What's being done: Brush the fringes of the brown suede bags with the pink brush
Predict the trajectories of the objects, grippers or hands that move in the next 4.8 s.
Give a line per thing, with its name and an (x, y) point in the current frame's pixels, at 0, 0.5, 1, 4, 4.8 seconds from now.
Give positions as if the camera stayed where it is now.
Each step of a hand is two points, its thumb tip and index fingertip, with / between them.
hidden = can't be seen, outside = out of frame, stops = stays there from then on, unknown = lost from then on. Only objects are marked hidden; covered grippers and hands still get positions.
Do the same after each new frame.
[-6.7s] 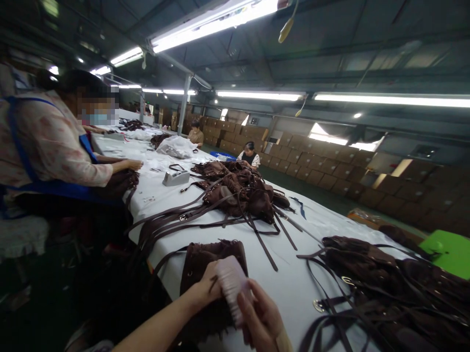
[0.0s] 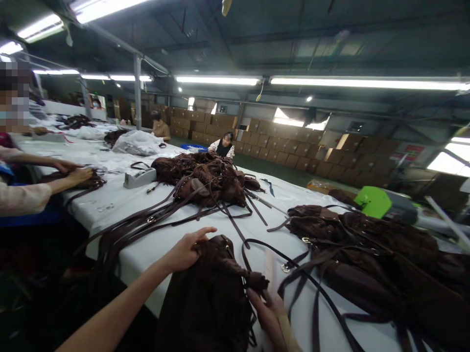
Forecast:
pink brush: (270, 277) (269, 276) (268, 276) hidden (162, 262)
brown suede fringed bag: (207, 296) (202, 283) (196, 276) (166, 243) (173, 249)
left hand: (202, 248)/(216, 229) (207, 283)/(203, 249) (220, 260)/(216, 261) (184, 231)/(190, 227) unknown

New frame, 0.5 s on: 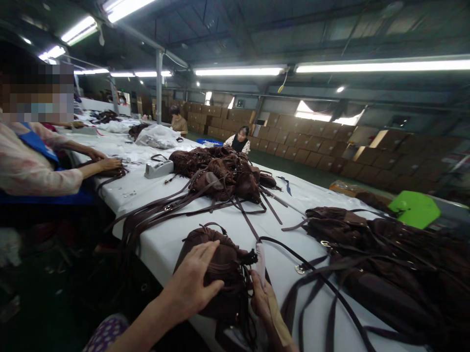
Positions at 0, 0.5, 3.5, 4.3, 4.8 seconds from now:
pink brush: (283, 278) (282, 277) hidden (179, 248) (194, 256)
brown suede fringed bag: (215, 274) (208, 266) (182, 231) (188, 238) (192, 242)
left hand: (220, 274)/(217, 241) (232, 255)/(228, 255) (199, 222)/(205, 218) unknown

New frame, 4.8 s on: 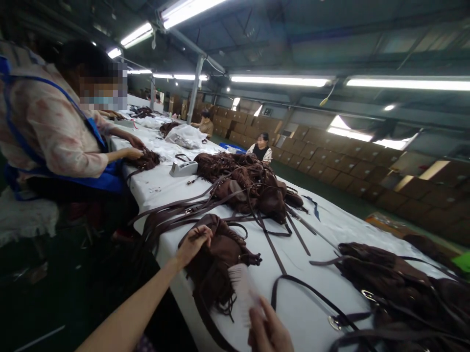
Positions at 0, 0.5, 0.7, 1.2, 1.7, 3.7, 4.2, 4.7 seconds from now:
pink brush: (218, 281) (227, 288) (230, 291) (237, 276) hidden (257, 301) (213, 276) (236, 289)
brown suede fringed bag: (214, 260) (211, 256) (211, 255) (214, 253) (212, 250) (204, 252) (205, 249) (204, 258)
left hand: (210, 227)/(210, 235) (209, 300)/(200, 272) (208, 297)/(205, 271) (208, 290)/(212, 275) (223, 265)/(225, 270) (217, 236)/(213, 246) (207, 274)/(207, 245) (201, 246)/(198, 262)

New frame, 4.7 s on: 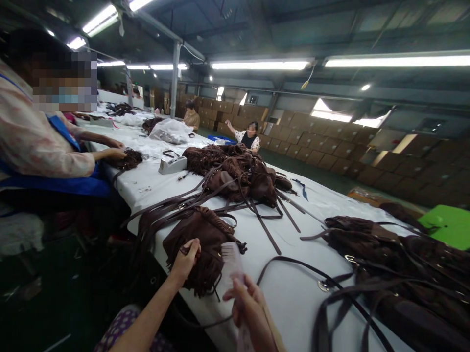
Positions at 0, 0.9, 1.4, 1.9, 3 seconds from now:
pink brush: (234, 272) (229, 266) hidden hidden (242, 290)
brown suede fringed bag: (201, 248) (201, 244) (196, 254) (193, 267) (199, 272)
left hand: (197, 238)/(196, 253) (210, 287)/(206, 303) (210, 290)/(214, 275) (215, 302)/(217, 295) (214, 234)/(219, 235)
right hand: (233, 281)/(229, 280) (230, 279)/(233, 262) unknown

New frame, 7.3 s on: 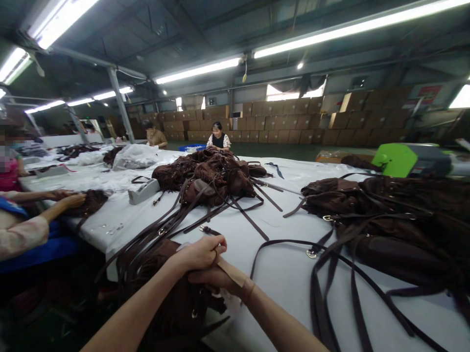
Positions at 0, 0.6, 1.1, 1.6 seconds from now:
pink brush: (232, 301) (217, 284) (206, 271) (205, 247)
brown suede fringed bag: (175, 295) (164, 298) (175, 297) (172, 287)
left hand: (221, 248)/(222, 254) (198, 254)/(210, 241) (200, 239)/(203, 206) (216, 286)/(208, 236)
right hand: (192, 276)/(197, 270) (194, 279)/(185, 273) (212, 279)/(216, 294) (215, 252)/(214, 280)

